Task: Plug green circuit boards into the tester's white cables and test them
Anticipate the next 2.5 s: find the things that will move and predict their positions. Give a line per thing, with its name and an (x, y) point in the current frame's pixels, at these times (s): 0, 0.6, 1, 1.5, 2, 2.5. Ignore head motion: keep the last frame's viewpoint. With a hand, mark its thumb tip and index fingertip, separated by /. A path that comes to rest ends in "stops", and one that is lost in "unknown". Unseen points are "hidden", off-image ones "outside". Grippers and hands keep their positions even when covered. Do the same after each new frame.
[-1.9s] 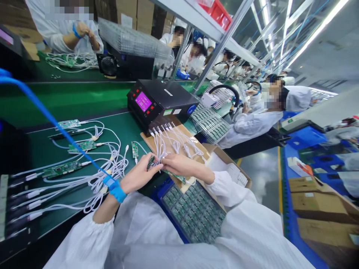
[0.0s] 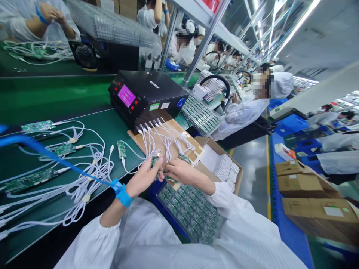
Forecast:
stack of green circuit boards: (154, 161) (165, 163) (160, 163) (159, 165) (160, 166) (168, 156)
green circuit board: (171, 177) (171, 177) (171, 177) (171, 177) (175, 175) (181, 162)
left hand: (165, 158)/(164, 160) (175, 169)/(171, 163) (169, 163)/(166, 161) (168, 164)/(166, 164) (171, 167)/(168, 165) (178, 151)/(172, 148)
right hand: (164, 175)/(166, 173) (174, 158)/(177, 165) (181, 172)/(176, 169) (191, 175)/(175, 171) (178, 181)/(182, 179) (183, 168)/(179, 167)

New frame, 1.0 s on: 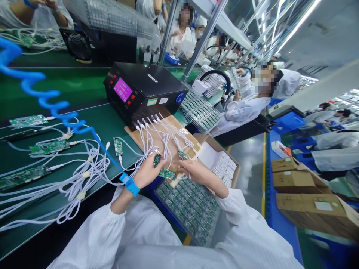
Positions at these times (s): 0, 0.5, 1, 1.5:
stack of green circuit boards: (157, 160) (156, 162) (157, 164) (165, 153)
green circuit board: (167, 174) (167, 174) (172, 172) (178, 160)
left hand: (166, 160)/(164, 159) (166, 161)/(164, 161) (168, 164)/(165, 162) (176, 149)/(170, 145)
right hand: (179, 169)/(174, 167) (189, 172)/(173, 168) (176, 178)/(179, 176) (181, 165)/(176, 165)

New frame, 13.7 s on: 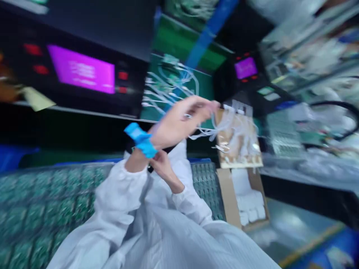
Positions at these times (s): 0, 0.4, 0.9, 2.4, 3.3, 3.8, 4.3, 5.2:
stack of green circuit boards: hidden (222, 128) (226, 96) (220, 79) (201, 71) (208, 80) (211, 83) (219, 81)
green circuit board: hidden (241, 106) (230, 101) hidden hidden hidden hidden hidden
white tester cable: hidden hidden (227, 123) (203, 128) (215, 127) (215, 125) (216, 126) (212, 129)
left hand: (222, 111)/(220, 116) (243, 122)/(233, 124) (241, 94)/(226, 92) (235, 64)/(220, 67) (213, 53)/(198, 59) (222, 64)/(208, 70) (224, 69)/(211, 73) (232, 75)/(220, 71)
right hand: (156, 150)/(157, 143) (231, 132)/(227, 122) (230, 101)/(224, 100) (219, 112)/(213, 108) (209, 95)/(205, 89) (217, 93)/(211, 94) (223, 92)/(217, 96) (227, 95)/(220, 93)

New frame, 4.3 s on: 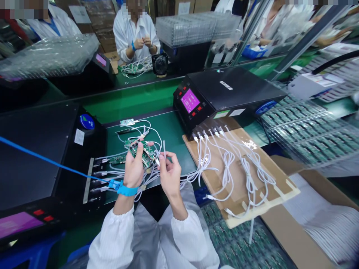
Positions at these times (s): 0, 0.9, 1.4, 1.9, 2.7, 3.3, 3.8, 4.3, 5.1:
stack of green circuit boards: (143, 153) (146, 152) (151, 155) (154, 157) (153, 148) (152, 148) (155, 150) (157, 151) (159, 149)
white tester cable: (185, 177) (188, 176) (170, 191) (169, 191) (183, 180) stops
left hand: (143, 141)/(144, 138) (152, 144)/(147, 138) (162, 150)/(157, 142) (163, 151)/(162, 146) (164, 145)/(162, 139) (159, 146)/(156, 141) (166, 147)/(160, 144) (169, 148)/(162, 144) (172, 148)/(165, 144)
right hand: (160, 155)/(161, 155) (169, 152)/(166, 147) (167, 150)/(165, 145) (169, 148)/(167, 147) (193, 145)/(188, 139) (208, 145)/(202, 148) (209, 146)/(203, 151) (210, 145)/(204, 151) (208, 143)/(203, 148)

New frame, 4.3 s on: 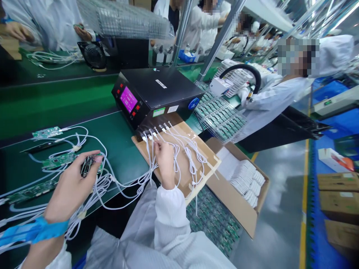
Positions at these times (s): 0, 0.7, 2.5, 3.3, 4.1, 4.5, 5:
stack of green circuit boards: (90, 165) (93, 163) (80, 175) (99, 164) (97, 164) (98, 163) (102, 164)
white tester cable: (132, 185) (132, 185) (132, 185) hidden (115, 209) (114, 209) (114, 206)
left hand: (105, 158)/(101, 155) (109, 157)/(104, 153) (89, 161)/(87, 153) (102, 152)/(98, 149) (108, 154)/(100, 148) (112, 156)/(105, 147) (90, 145)/(100, 141)
right hand: (156, 143)/(153, 149) (155, 141)/(151, 147) (143, 170)/(135, 163) unknown

